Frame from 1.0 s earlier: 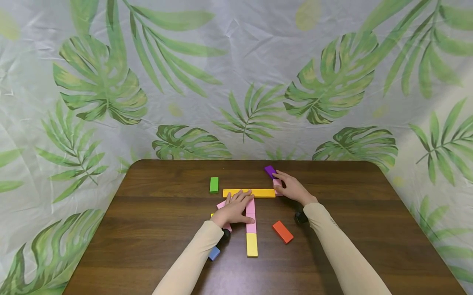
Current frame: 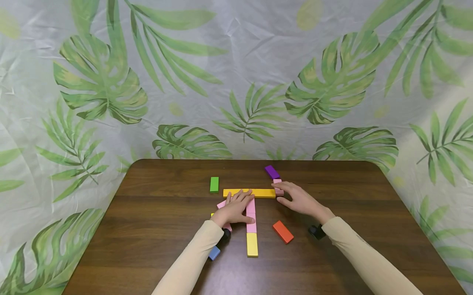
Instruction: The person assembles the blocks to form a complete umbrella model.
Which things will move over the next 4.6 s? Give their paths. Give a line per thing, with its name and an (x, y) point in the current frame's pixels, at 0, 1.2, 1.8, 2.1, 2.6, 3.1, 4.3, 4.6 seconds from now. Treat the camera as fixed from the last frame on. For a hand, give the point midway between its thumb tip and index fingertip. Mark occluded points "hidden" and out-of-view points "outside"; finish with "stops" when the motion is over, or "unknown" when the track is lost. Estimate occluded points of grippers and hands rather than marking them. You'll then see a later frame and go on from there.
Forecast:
red block: (283, 231) (283, 232) (281, 225) (281, 224) (279, 214) (275, 196) (262, 179) (259, 177)
right hand: (277, 191) (278, 229) (281, 224) (282, 222) (281, 211) (277, 195) (265, 177) (264, 177)

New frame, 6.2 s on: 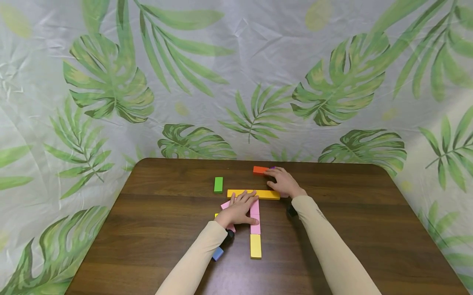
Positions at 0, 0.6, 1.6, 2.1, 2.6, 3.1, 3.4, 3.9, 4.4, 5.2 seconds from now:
right hand: (269, 177) (268, 175) (269, 177) (268, 176) (272, 175) (272, 175) (277, 178) (283, 181) stops

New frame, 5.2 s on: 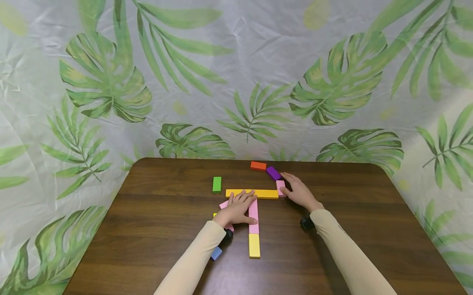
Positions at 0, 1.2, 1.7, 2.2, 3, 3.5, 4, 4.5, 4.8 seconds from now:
green block: (217, 184) (217, 184) (217, 184) (216, 181) (222, 178) (227, 175) (233, 171) (236, 170) (240, 167)
left hand: (260, 207) (234, 195) (226, 196) (228, 194) (230, 189) (234, 184) (240, 180) (246, 178) (249, 177)
right hand: (283, 180) (266, 191) (255, 205) unknown

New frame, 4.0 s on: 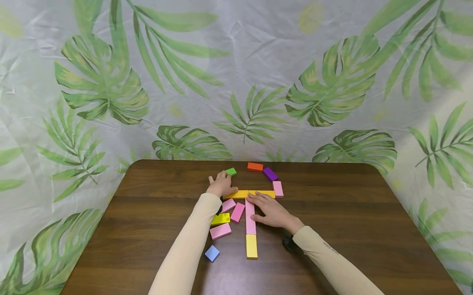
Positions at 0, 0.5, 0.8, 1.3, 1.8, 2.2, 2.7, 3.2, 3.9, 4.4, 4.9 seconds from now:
green block: (230, 172) (233, 171) (237, 168) stops
light pink block: (228, 205) (228, 205) (228, 205) (228, 205) (228, 205) (228, 205) (228, 205) (228, 205) (228, 204) (221, 205) (213, 200)
left hand: (238, 181) (243, 179) (246, 178) (246, 178) (247, 177) (248, 178) (248, 178) (239, 182) (235, 213) (225, 219) (217, 214)

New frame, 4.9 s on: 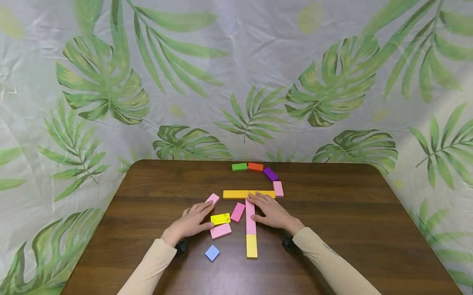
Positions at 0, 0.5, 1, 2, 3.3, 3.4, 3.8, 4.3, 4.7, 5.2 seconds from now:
light pink block: (212, 200) (215, 194) (218, 188) (224, 177) (226, 173) stops
left hand: (218, 214) (219, 206) (223, 198) (232, 186) (235, 181) (235, 181) unknown

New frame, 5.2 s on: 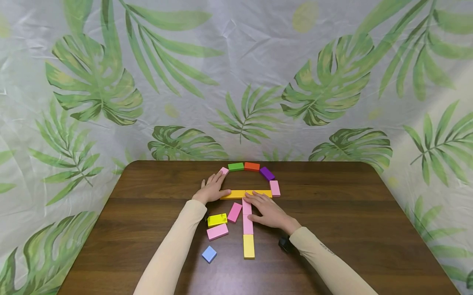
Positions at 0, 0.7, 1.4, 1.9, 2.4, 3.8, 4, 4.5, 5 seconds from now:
hot pink block: (235, 212) (235, 212) (235, 212) (234, 214) (234, 214) (217, 198) (213, 195) (214, 190) (215, 190)
left hand: (231, 181) (229, 199) (241, 215) (242, 214) (241, 213) (225, 197) (221, 194) (221, 189) (222, 188)

